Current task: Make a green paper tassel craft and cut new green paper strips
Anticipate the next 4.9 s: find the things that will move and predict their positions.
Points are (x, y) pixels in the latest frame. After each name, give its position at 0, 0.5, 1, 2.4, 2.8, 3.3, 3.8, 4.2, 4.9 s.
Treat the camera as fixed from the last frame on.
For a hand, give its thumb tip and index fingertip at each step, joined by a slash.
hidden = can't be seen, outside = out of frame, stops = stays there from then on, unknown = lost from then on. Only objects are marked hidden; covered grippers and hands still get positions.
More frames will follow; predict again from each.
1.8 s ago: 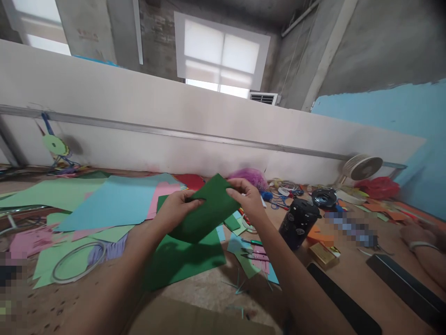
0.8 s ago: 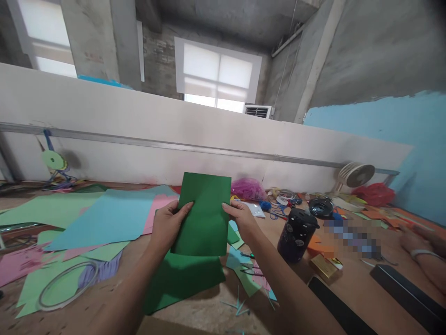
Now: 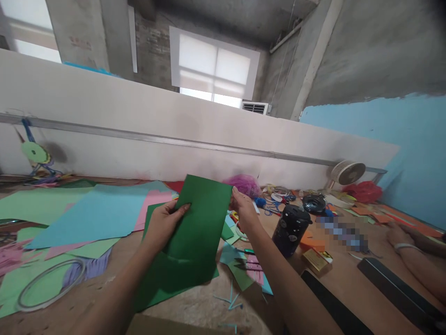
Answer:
dark green paper sheet (smaller): (197, 226) (186, 214) (173, 264) outside outside outside outside outside outside
left hand: (191, 205)/(191, 205) (176, 205)/(175, 205) (147, 255)/(152, 252) outside outside/(142, 319) outside outside outside outside
right hand: (233, 189)/(227, 201) (206, 210)/(211, 219) (203, 259)/(222, 270) (222, 331)/outside outside/(224, 319) outside outside outside (210, 333)/(214, 326)

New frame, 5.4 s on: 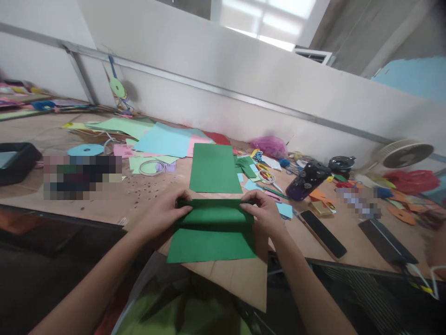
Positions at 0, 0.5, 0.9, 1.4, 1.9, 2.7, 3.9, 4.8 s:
left hand: (192, 207)/(191, 205) (197, 204)/(193, 207) (197, 203)/(192, 205) (193, 203)/(192, 203) (193, 199)/(193, 201) (201, 210)/(204, 210) (212, 239)/(223, 219) (212, 243)/(224, 223)
right hand: (242, 205)/(245, 202) (249, 206)/(253, 198) (249, 204)/(252, 199) (250, 205)/(254, 199) (246, 205)/(250, 200) (239, 209)/(239, 205) (238, 210)/(236, 194) (233, 251)/(232, 227)

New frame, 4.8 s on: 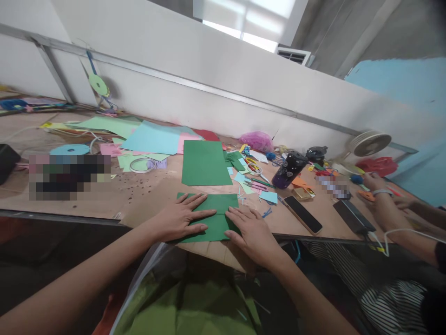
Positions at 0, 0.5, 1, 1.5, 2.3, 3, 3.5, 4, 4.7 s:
dark green paper sheet (smaller): (213, 217) (210, 218) (203, 215) (209, 218) (213, 208) (212, 205) (212, 207) (212, 208) (214, 222)
left hand: (206, 229)/(216, 211) (197, 229)/(209, 212) (186, 232)/(199, 211) (187, 231)/(198, 211) (180, 252)/(198, 207) (196, 202)/(200, 202) (187, 206)/(188, 197) (185, 200)/(192, 187) (195, 234)/(201, 209)
right hand: (224, 233)/(223, 213) (225, 236)/(221, 215) (203, 237)/(200, 212) (243, 242)/(236, 220) (249, 209)/(245, 208) (240, 205)/(240, 190) (236, 208)/(234, 190) (238, 209)/(235, 203) (248, 217)/(241, 216)

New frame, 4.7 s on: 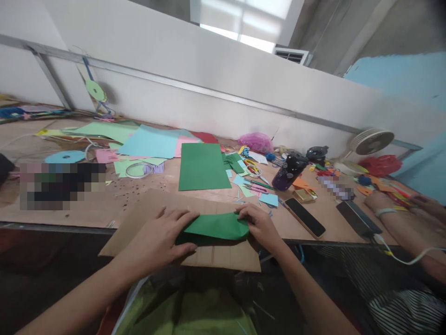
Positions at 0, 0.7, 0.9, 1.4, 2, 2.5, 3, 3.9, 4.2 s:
dark green paper sheet (smaller): (213, 228) (217, 225) (218, 224) (217, 231) (222, 228) (220, 236) (219, 237) (213, 232) (214, 229)
left hand: (192, 242)/(198, 215) (198, 243)/(202, 220) (208, 238)/(203, 227) (208, 224)/(210, 218) (212, 220)/(211, 223) (217, 228)/(222, 218) (222, 222)/(223, 230) (217, 213)/(208, 225) (211, 212)/(200, 223)
right hand: (247, 222)/(240, 221) (253, 218)/(239, 213) (251, 217)/(238, 213) (252, 218)/(237, 212) (262, 201)/(249, 193) (247, 209)/(250, 205) (247, 207)/(249, 203) (241, 206)/(244, 203) (243, 205)/(245, 203)

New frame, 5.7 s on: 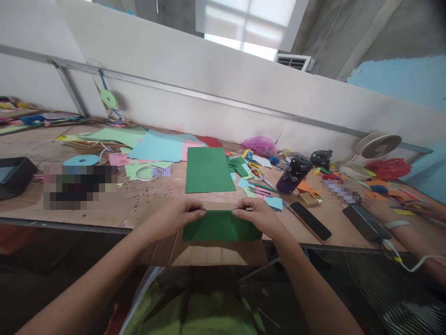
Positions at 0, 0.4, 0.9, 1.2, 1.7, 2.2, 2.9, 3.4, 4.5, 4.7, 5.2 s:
dark green paper sheet (smaller): (222, 225) (214, 222) (220, 221) (220, 221) (218, 218) (217, 218) (217, 217) (217, 218) (209, 228) (211, 230) (216, 236)
brown cardboard sheet: (202, 246) (202, 246) (202, 246) (202, 246) (202, 246) (202, 246) (202, 246) (202, 246) (192, 278) (189, 290) (191, 302)
left hand: (208, 212)/(198, 221) (200, 210)/(203, 213) (215, 235)/(219, 213) (217, 239)/(218, 212) (215, 237)/(220, 215) (215, 237)/(221, 216) (216, 237)/(221, 216) (216, 238)/(221, 216) (209, 216)/(216, 201) (210, 220)/(212, 209) (218, 227)/(223, 210)
right hand: (234, 212)/(235, 216) (230, 210)/(230, 213) (229, 210)/(227, 210) (232, 209)/(228, 209) (234, 218)/(225, 208) (225, 230)/(224, 212) (224, 230)/(224, 210) (224, 240)/(223, 217) (234, 219)/(229, 205) (235, 216)/(229, 203) (237, 215)/(231, 200)

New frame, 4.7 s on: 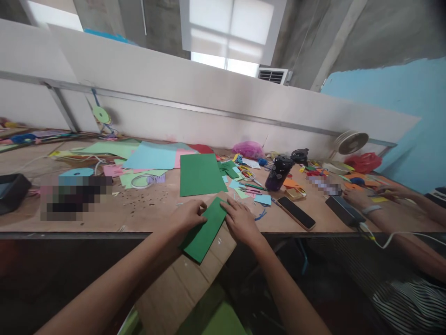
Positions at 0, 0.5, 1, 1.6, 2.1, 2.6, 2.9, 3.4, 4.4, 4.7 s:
dark green paper sheet (smaller): (206, 230) (211, 234) (208, 210) (199, 218) (207, 211) (200, 218) (208, 215) (192, 215) stops
brown cardboard sheet: (185, 270) (187, 269) (187, 269) (186, 249) (184, 233) (178, 230) stops
yellow-handled scissors: (247, 172) (247, 172) (247, 172) (247, 172) (247, 172) (247, 172) (247, 172) (247, 172) (250, 176) (226, 222)
left hand: (204, 219)/(206, 209) (212, 223)/(216, 209) (199, 203)/(197, 197) (187, 324)/(213, 268) (143, 264)/(180, 245) (167, 243)/(177, 227) (208, 232)/(216, 218) (207, 229)/(211, 226) (215, 224)/(220, 210) (216, 225)/(219, 209)
right hand: (227, 213)/(221, 203) (229, 213)/(223, 199) (221, 225)/(218, 206) (198, 246)/(203, 215) (230, 233)/(216, 223) (237, 230)/(217, 219) (231, 230)/(217, 222) (256, 192)/(249, 183) (259, 190)/(255, 186) (230, 219)/(222, 218)

